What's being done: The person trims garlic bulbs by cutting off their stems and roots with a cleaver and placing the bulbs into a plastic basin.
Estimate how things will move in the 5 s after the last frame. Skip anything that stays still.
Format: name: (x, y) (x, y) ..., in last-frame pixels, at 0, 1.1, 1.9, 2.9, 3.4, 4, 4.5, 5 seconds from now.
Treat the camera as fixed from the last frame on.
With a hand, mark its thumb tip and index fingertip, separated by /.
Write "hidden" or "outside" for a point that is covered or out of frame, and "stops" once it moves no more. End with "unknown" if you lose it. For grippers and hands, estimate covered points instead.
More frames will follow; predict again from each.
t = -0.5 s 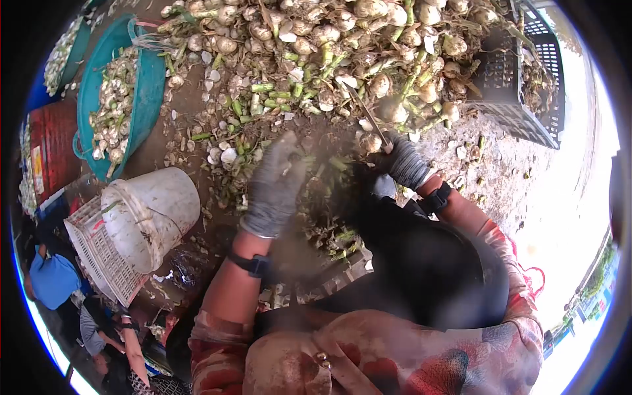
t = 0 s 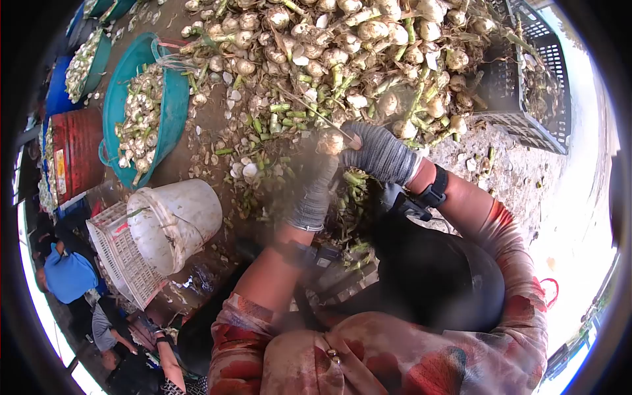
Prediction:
steel cleaver: (318, 116) (323, 177) (332, 191) (370, 132) (404, 95) (341, 118) (340, 82) (378, 147)
garlic bulb: (329, 143) (325, 154) (336, 163) (276, 140) hidden hidden hidden hidden
garlic bulb: hidden hidden hidden hidden hidden (303, 92) (345, 139) (312, 130)
left hand: (337, 154)/(349, 135) (330, 170)/(326, 149) (346, 191)/(348, 164) (277, 143)/(278, 137) (217, 56)/(200, 39) (318, 109)/(317, 98) (356, 146)/(356, 138) (313, 138)/(308, 123)
right hand: (338, 158)/(344, 140) (374, 173)/(369, 164) (377, 182)/(369, 168) (392, 154)/(399, 146) (414, 129)/(420, 125) (381, 141)/(384, 128) (355, 139)/(366, 133) (384, 169)/(393, 167)

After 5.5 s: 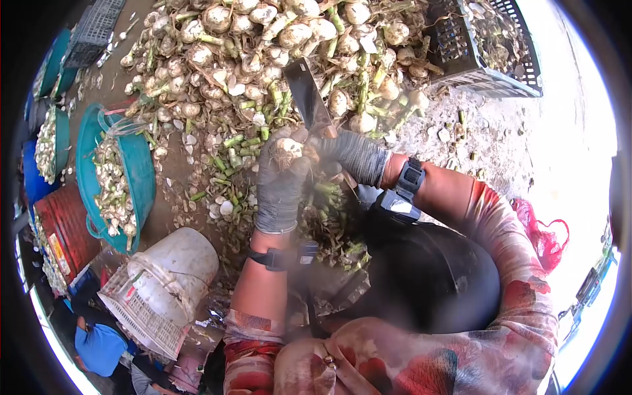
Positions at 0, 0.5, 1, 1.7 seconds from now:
steel cleaver: (308, 96) (296, 183) (304, 187) (353, 107)
garlic bulb: (287, 151) (287, 155) (294, 163) hidden
left hand: (309, 158)/(291, 131) (294, 167)/(294, 150) (308, 180)/(302, 158) (250, 22)/outside
right hand: (314, 143)/(316, 152) (355, 175)/(339, 163) (352, 172)/(340, 155) (369, 136)/(376, 128)

